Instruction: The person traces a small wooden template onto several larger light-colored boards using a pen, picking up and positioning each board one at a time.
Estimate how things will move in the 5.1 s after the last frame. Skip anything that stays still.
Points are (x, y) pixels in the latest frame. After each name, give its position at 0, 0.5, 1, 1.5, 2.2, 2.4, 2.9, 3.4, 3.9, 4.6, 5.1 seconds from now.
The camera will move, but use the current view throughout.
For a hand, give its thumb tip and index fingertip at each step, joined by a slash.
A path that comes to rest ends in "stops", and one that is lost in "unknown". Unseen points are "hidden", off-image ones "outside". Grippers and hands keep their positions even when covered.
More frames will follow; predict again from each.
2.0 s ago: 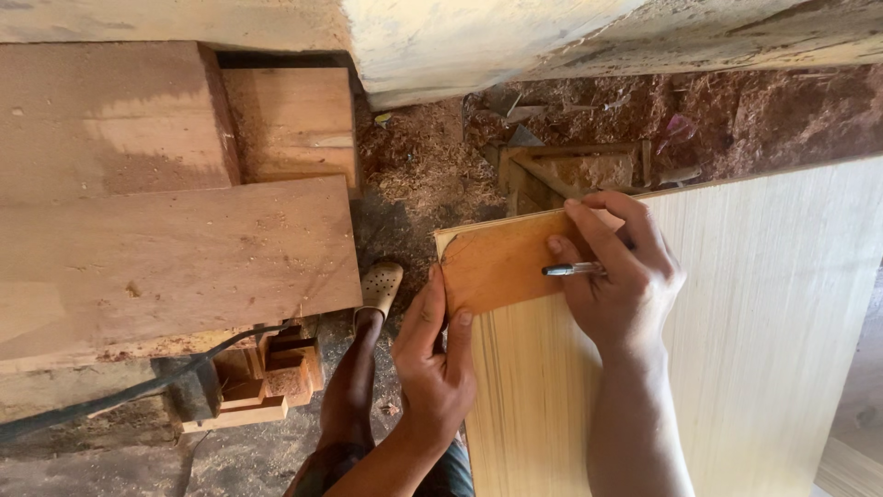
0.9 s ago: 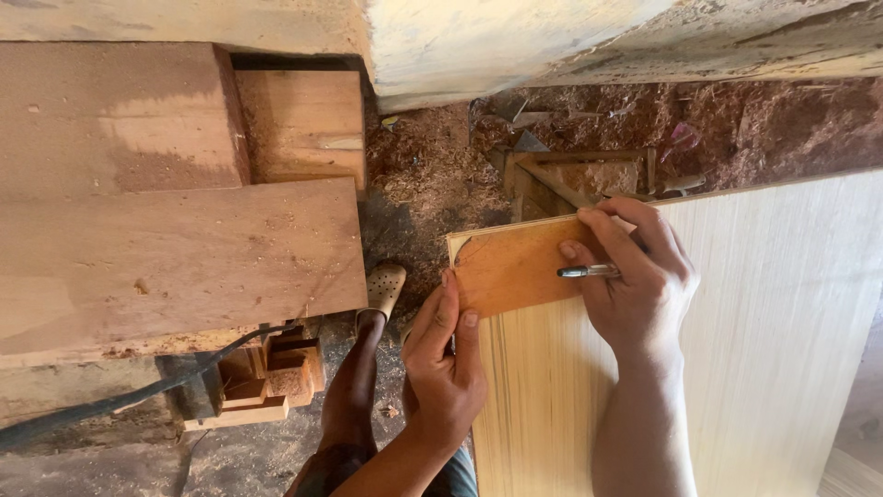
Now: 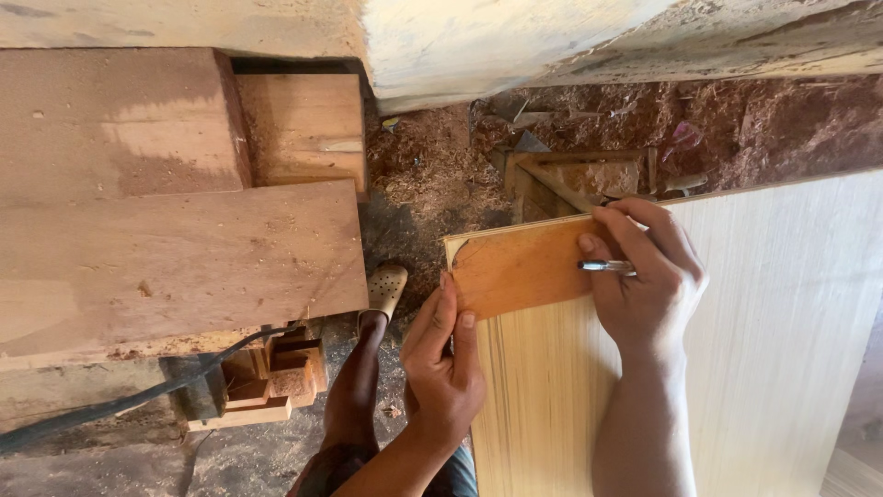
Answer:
small orange wooden template: (535, 262) (535, 264) (535, 264) (534, 263) (535, 263) (534, 262) (535, 264) (538, 261) (546, 257) (533, 272) (585, 247)
pen with black cap: (607, 266) (610, 268) (608, 271) (609, 271) (610, 265) (609, 264) (612, 264) (610, 265) (648, 266) (635, 266) (510, 204)
left hand: (469, 312)/(457, 271) (468, 315)/(453, 278) (463, 315)/(454, 280) (464, 315)/(452, 279) (464, 313)/(453, 277) (465, 316)/(454, 277) (450, 316)/(428, 259) (506, 277)/(493, 262) (506, 277)/(491, 262) (505, 277)/(494, 264) (500, 277)/(497, 267)
right hand: (584, 230)/(600, 208) (584, 233)/(600, 212) (581, 232)/(597, 210) (581, 229)/(597, 210) (581, 230)/(598, 212) (582, 228)/(598, 211) (583, 232)/(599, 212) (587, 236)/(603, 214) (632, 229)/(639, 205) (545, 234)/(515, 233) (456, 255)/(452, 243)

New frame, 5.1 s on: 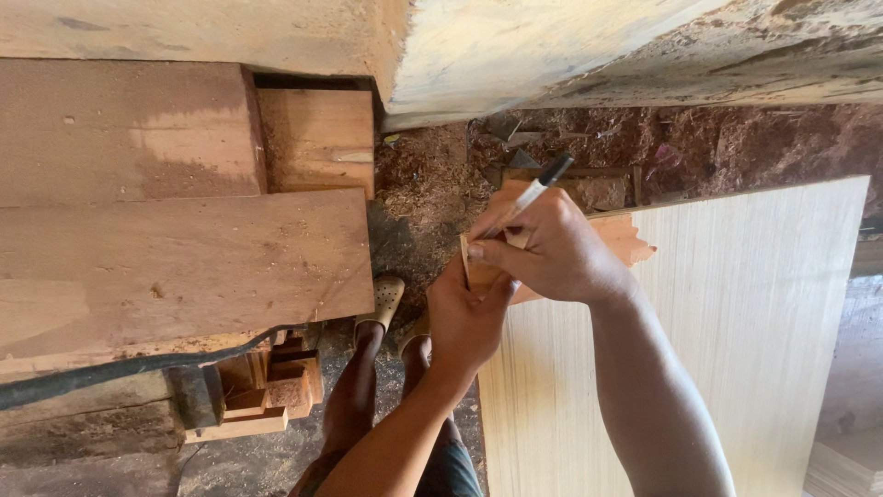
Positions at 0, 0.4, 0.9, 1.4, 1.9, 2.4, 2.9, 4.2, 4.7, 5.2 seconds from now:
small orange wooden template: (586, 244) (595, 244) (597, 242) (602, 241) (554, 265) (766, 222) (816, 257) (799, 219) stops
pen with black cap: (524, 200) (506, 191) (500, 197) (485, 192) (882, 280) outside (802, 375) (879, 261) stops
left hand: (511, 271)/(508, 262) (509, 277)/(509, 267) (512, 273)/(506, 267) (514, 271)/(506, 267) (520, 276)/(510, 259) (723, 234)/(723, 201) outside (792, 200)/(803, 178) (792, 199)/(802, 180) (800, 193)/(804, 171)
right hand: (476, 246)/(472, 235) (481, 230)/(485, 234) (470, 248)/(470, 240) (474, 236)/(478, 235) (791, 238)/(783, 244) outside (787, 341)/(844, 301) (863, 220)/outside (859, 219)/outside (852, 222)/(881, 209)

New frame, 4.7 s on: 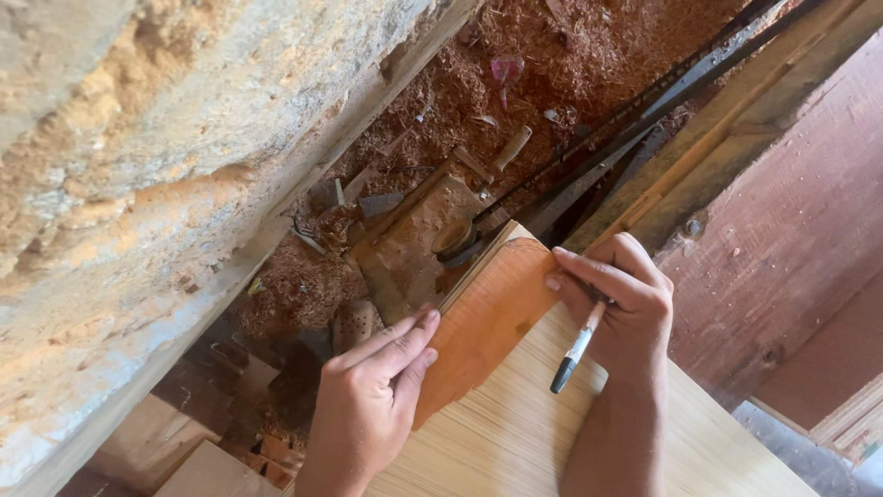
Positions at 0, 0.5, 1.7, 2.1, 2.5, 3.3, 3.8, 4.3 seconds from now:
small orange wooden template: (483, 320) (479, 323) (480, 321) (483, 325) (484, 326) (491, 308) (523, 300) (522, 305)
pen with black cap: (579, 344) (587, 341) (589, 338) (586, 340) (587, 341) (583, 329) (722, 327) (629, 218)
left hand: (429, 351)/(432, 313) (421, 356)/(418, 313) (400, 366)/(407, 343) (408, 364)/(405, 354) (411, 361)/(405, 348) (482, 317)/(440, 266) (556, 257)/(491, 251) (549, 265)/(494, 273)
right hand: (547, 274)/(560, 249) (548, 275)/(561, 250) (547, 273)/(560, 248) (547, 275)/(561, 249) (547, 273)/(561, 250) (546, 273)/(558, 251) (658, 256)/(625, 225) (539, 222)/(533, 225)

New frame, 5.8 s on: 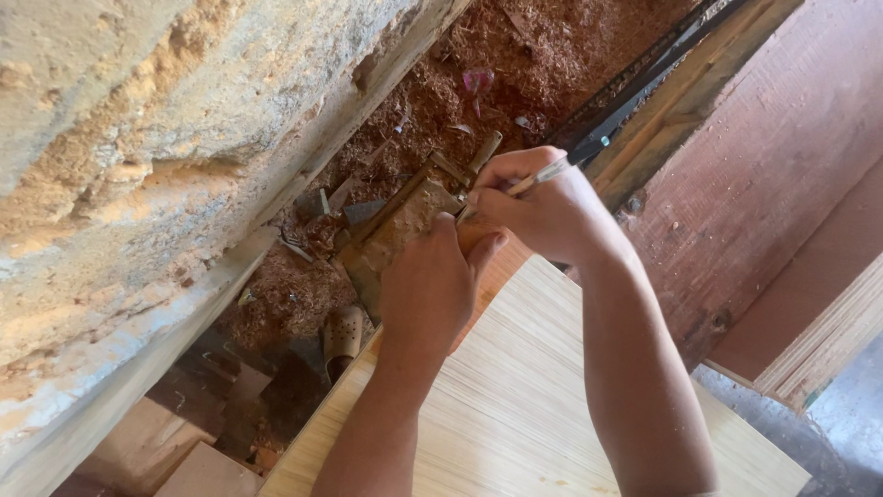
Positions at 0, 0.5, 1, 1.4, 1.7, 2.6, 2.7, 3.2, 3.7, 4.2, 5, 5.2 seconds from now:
small orange wooden template: (487, 276) (485, 278) (449, 317) (386, 324) (434, 388) outside outside outside outside outside outside outside
pen with black cap: (531, 181) (595, 364) outside outside outside outside outside outside outside outside outside outside
large light wooden board: (524, 414) (524, 414) (524, 414) (507, 425) (527, 423) outside outside outside outside outside outside outside
left hand: (501, 237)/(456, 243) (488, 235)/(457, 216) (476, 351)/(418, 268) (420, 362)/(346, 278) (481, 402)/(410, 347) outside outside outside outside outside outside outside
right hand: (480, 198)/(477, 203) (606, 362)/(583, 327) outside/(590, 472) outside outside outside outside outside outside outside outside outside

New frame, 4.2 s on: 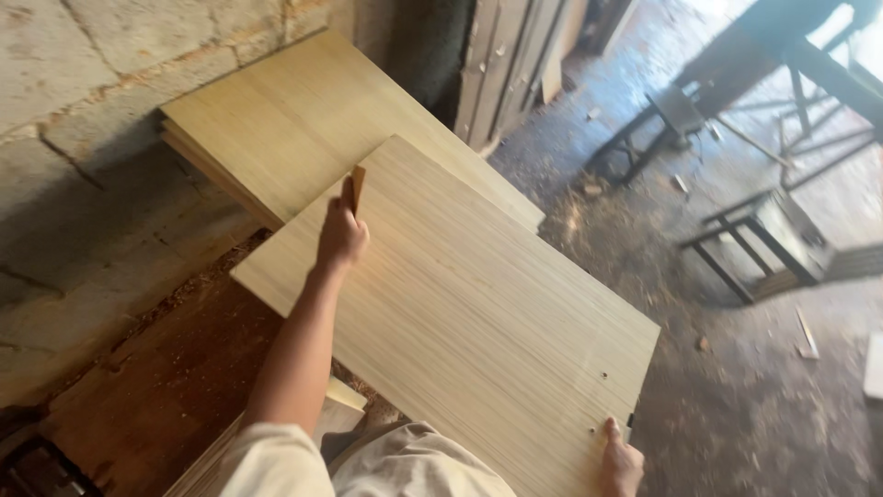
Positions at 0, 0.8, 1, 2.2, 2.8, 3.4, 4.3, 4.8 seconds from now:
small orange wooden template: (356, 193) (320, 383) (358, 407) outside outside outside hidden hidden
pen with black cap: (629, 427) (503, 279) (517, 292) outside outside hidden hidden hidden
large light wooden board: (459, 318) (389, 191) (389, 191) hidden hidden hidden hidden hidden
left hand: (356, 198)/(346, 160) (333, 402)/(314, 371) (367, 417)/(342, 382) outside outside outside unknown
right hand: (608, 409)/(611, 443) (498, 289)/(495, 306) (512, 297)/(508, 315) outside outside unknown

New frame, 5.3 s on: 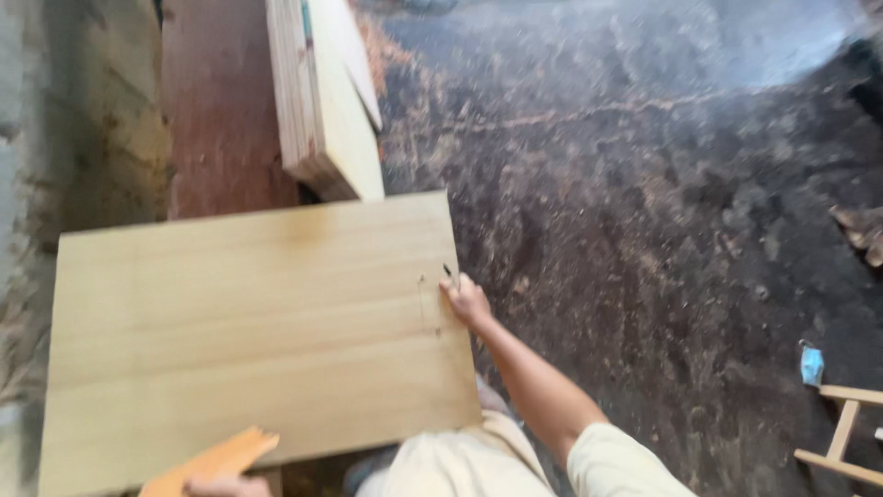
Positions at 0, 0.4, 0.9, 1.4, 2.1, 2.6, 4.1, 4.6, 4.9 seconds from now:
small orange wooden template: (210, 463) (318, 382) (446, 338) (430, 304) (419, 273) (433, 260) (417, 255) stops
pen with black cap: (450, 276) (452, 314) (475, 323) (459, 300) (439, 280) (453, 268) (436, 249) stops
large light wooden board: (255, 338) (241, 360) (335, 244) stops
left hand: (177, 480)/(200, 474) (312, 379)/(320, 386) (440, 326)/(444, 331) (419, 281)/(413, 264) (418, 247)/(414, 224) (432, 249)/(429, 226) (422, 237)/(410, 209) stops
right hand: (442, 279)/(453, 282) (440, 314)/(446, 302) (459, 329)/(455, 322) (448, 306)/(452, 295) (432, 281)/(443, 271) (445, 267)/(453, 253) (423, 251)/(435, 240) (418, 258)/(433, 247) (418, 257)/(432, 247)

